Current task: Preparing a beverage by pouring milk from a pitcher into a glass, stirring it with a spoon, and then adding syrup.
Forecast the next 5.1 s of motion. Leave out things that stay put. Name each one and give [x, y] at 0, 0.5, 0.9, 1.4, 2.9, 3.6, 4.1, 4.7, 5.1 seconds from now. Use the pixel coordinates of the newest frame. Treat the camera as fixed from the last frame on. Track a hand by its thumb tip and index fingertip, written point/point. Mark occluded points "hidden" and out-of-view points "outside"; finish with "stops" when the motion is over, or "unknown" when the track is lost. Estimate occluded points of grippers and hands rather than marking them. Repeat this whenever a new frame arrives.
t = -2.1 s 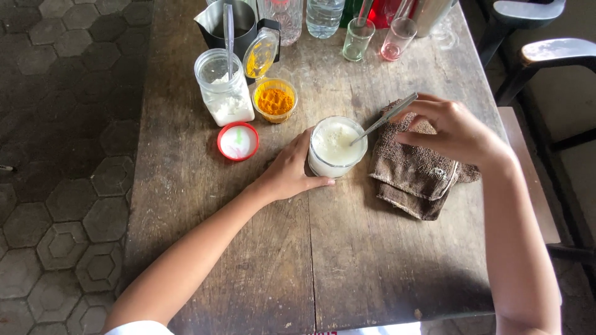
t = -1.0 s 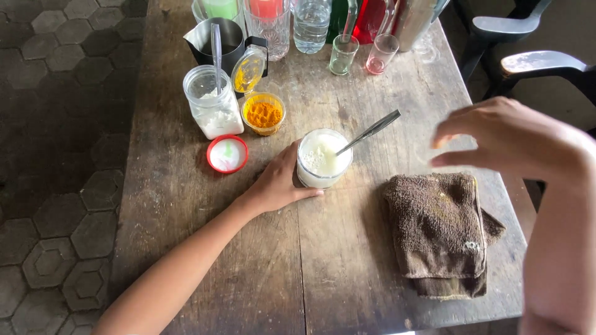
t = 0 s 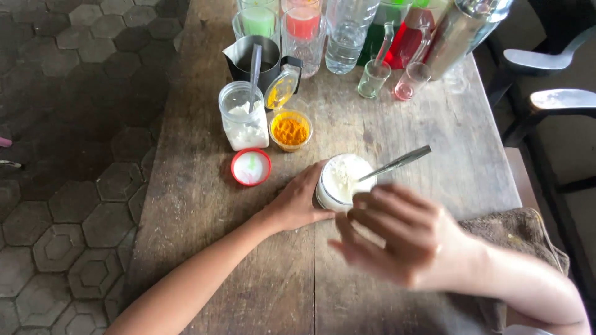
metal stirring spoon: [394, 164] [394, 164] [391, 159] [366, 166] [386, 155] [377, 151] [382, 155] [375, 153] [376, 155]
left hand: [339, 217]/[332, 161] [341, 216]/[335, 160] [340, 211]/[331, 155] [341, 210]/[332, 152] [353, 205]/[352, 150] [351, 199]/[345, 143] stops
right hand: [328, 236]/[342, 225] [421, 181]/[438, 178] [390, 161]/[381, 158] [362, 161]/[359, 165] [388, 158]/[381, 162] [384, 148]/[373, 156] [378, 153]/[372, 163] [378, 148]/[366, 159] [377, 149]/[366, 159]

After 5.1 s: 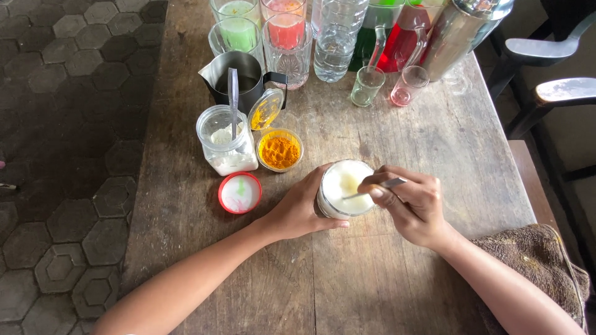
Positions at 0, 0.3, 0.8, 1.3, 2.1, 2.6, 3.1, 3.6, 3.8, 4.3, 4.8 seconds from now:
metal stirring spoon: [371, 190] [374, 189] [378, 187] [372, 183] [373, 178] [380, 179] [377, 190] [377, 186] [379, 177] [376, 189] [373, 189]
right hand: [372, 180]/[360, 190] [372, 180]/[361, 188] [370, 183]/[361, 196] [370, 177]/[364, 185] [370, 172]/[368, 188] [376, 173]/[369, 185] [371, 183]/[366, 194] [375, 177]/[376, 202] [378, 169]/[375, 185] [367, 183]/[364, 194] [371, 185]/[370, 204]

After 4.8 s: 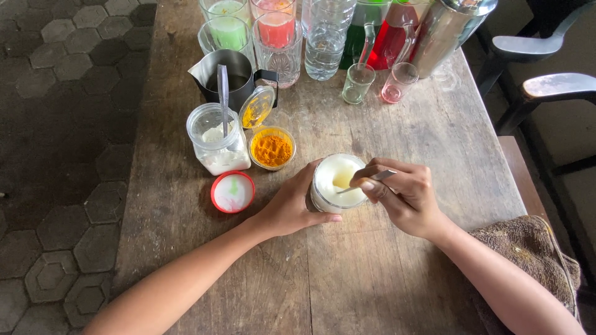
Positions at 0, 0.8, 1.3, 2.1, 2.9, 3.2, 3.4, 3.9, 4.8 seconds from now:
metal stirring spoon: [365, 182] [364, 181] [367, 169] [368, 172] [366, 177] [370, 170] [367, 185] [365, 176] [370, 183]
right hand: [363, 179]/[363, 198] [363, 175]/[364, 197] [367, 163]/[366, 181] [365, 165]/[360, 179] [362, 173]/[371, 190] [369, 165]/[364, 179] [364, 178]/[366, 202] [364, 169]/[366, 186] [367, 172]/[371, 199]

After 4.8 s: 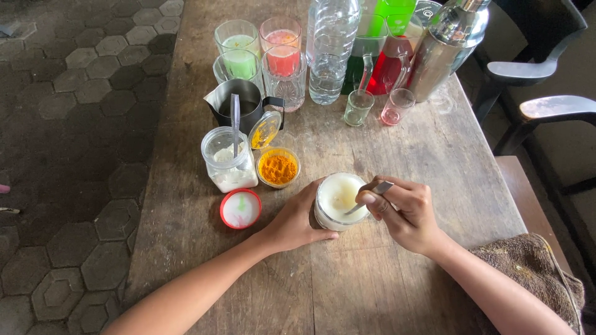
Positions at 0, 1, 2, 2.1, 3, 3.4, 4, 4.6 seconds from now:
right hand: [365, 189]/[369, 215] [364, 191]/[365, 207] [364, 190]/[368, 208] [365, 191]/[368, 216] [360, 188]/[361, 204] [367, 183]/[367, 208] [362, 187]/[366, 209] [361, 185]/[363, 203]

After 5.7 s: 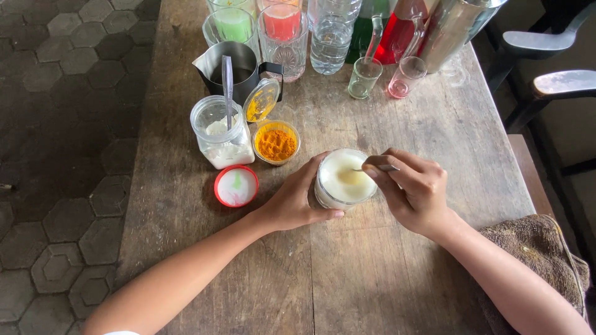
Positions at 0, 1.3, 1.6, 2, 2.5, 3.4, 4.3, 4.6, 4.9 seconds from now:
right hand: [370, 163]/[370, 180] [367, 166]/[370, 192] [367, 172]/[370, 192] [369, 173]/[369, 191] [368, 167]/[372, 195] [368, 167]/[368, 182] [369, 167]/[367, 185] [370, 161]/[367, 176] [368, 159]/[368, 182]

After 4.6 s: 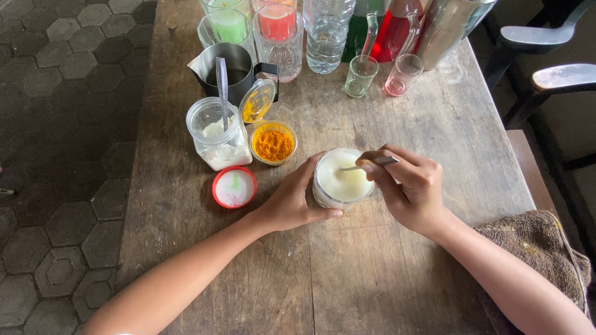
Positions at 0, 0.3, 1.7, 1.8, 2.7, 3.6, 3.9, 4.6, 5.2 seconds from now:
metal stirring spoon: [368, 165] [366, 167] [364, 180] [367, 185] [367, 180] [364, 176] [368, 179] [370, 177] [368, 172]
right hand: [366, 160]/[364, 175] [364, 159]/[365, 181] [358, 175]/[355, 182] [360, 183]/[359, 193] [366, 172]/[372, 196] [364, 171]/[371, 194] [364, 172]/[372, 198] [365, 168]/[369, 187] [363, 165]/[364, 181]

